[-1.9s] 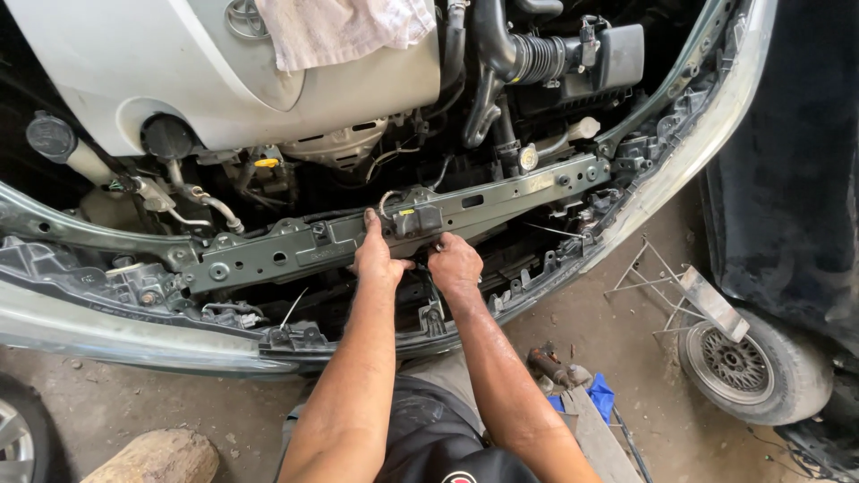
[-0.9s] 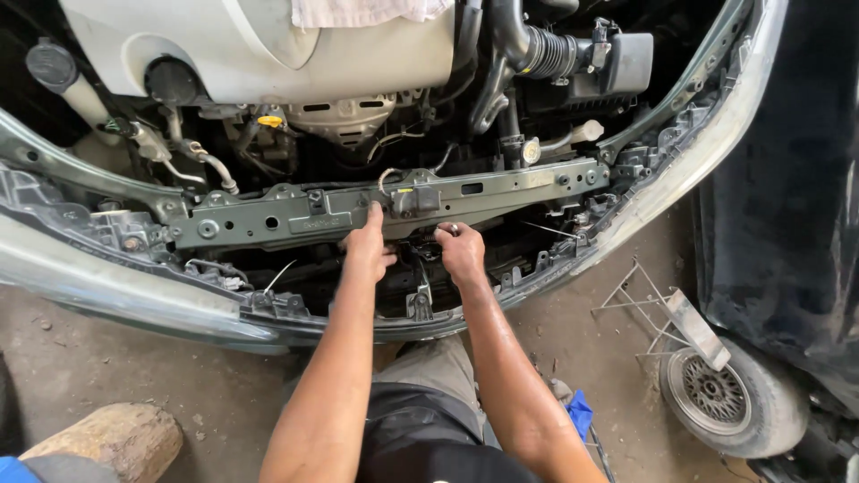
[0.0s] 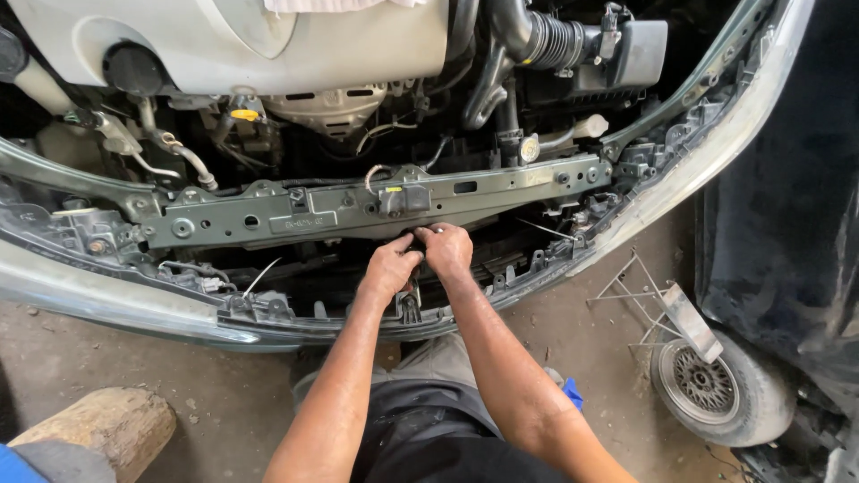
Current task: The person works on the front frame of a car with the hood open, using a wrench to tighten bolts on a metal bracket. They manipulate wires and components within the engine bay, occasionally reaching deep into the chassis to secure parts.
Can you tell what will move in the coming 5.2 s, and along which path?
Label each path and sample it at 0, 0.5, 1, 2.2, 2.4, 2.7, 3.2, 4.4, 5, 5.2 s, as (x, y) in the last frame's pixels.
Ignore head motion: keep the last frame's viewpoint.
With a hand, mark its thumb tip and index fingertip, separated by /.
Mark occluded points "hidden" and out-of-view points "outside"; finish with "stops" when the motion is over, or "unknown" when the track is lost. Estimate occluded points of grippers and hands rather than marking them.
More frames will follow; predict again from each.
left hand: (419, 254)/(415, 235) (417, 254)/(415, 233) (416, 253)/(409, 232) (413, 252)/(407, 232) (415, 250)/(412, 232) (411, 243)/(400, 215) (391, 228)/(371, 144) (402, 227)/(371, 158) stops
right hand: (419, 229)/(427, 231) (420, 235)/(425, 230) (417, 234)/(421, 228) (417, 233)/(422, 230) (414, 232)/(420, 228) (420, 228)/(427, 224) (426, 219)/(431, 217) (431, 217)/(434, 217) stops

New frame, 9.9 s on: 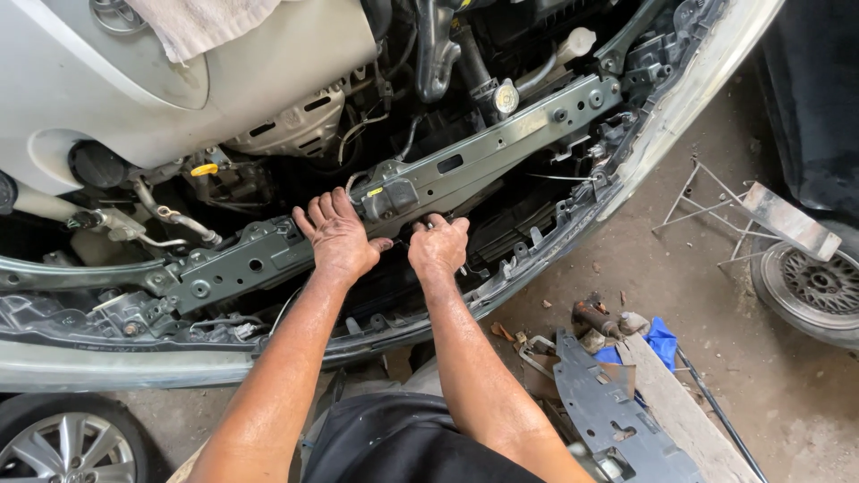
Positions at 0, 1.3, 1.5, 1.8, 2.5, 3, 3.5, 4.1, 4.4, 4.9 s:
left hand: (391, 244)/(334, 188) (390, 239)/(333, 180) (406, 208)/(353, 137) (416, 205)/(391, 160) (443, 191)/(397, 155) (439, 180)/(401, 159) (439, 180)/(397, 157) (406, 234)/(388, 149) (406, 233)/(387, 170) (407, 230)/(384, 171)

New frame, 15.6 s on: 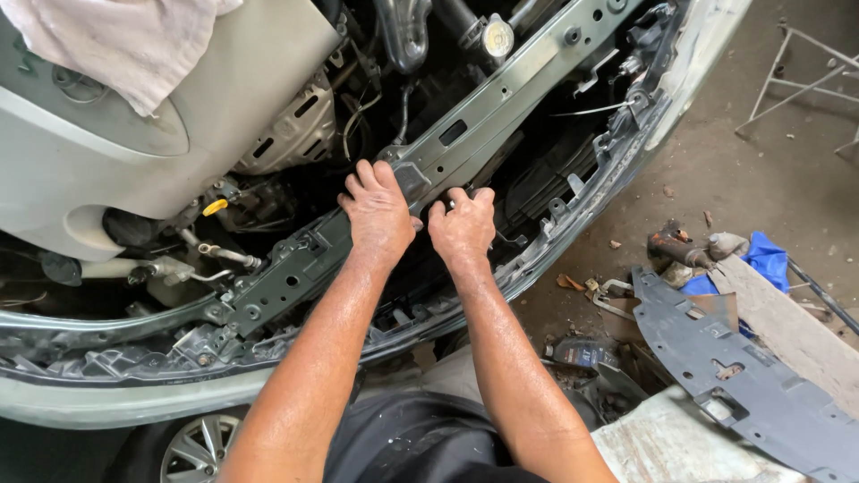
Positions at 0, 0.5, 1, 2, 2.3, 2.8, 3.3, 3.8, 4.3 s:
small silver combination wrench: (452, 205) (451, 209) (455, 210) (413, 278) (411, 273) (406, 270) (408, 276) (411, 273) (408, 281)
right hand: (436, 207)/(447, 197) (438, 208)/(445, 196) (441, 206)/(449, 203) (426, 240)/(429, 245) (424, 234)/(425, 239) stops

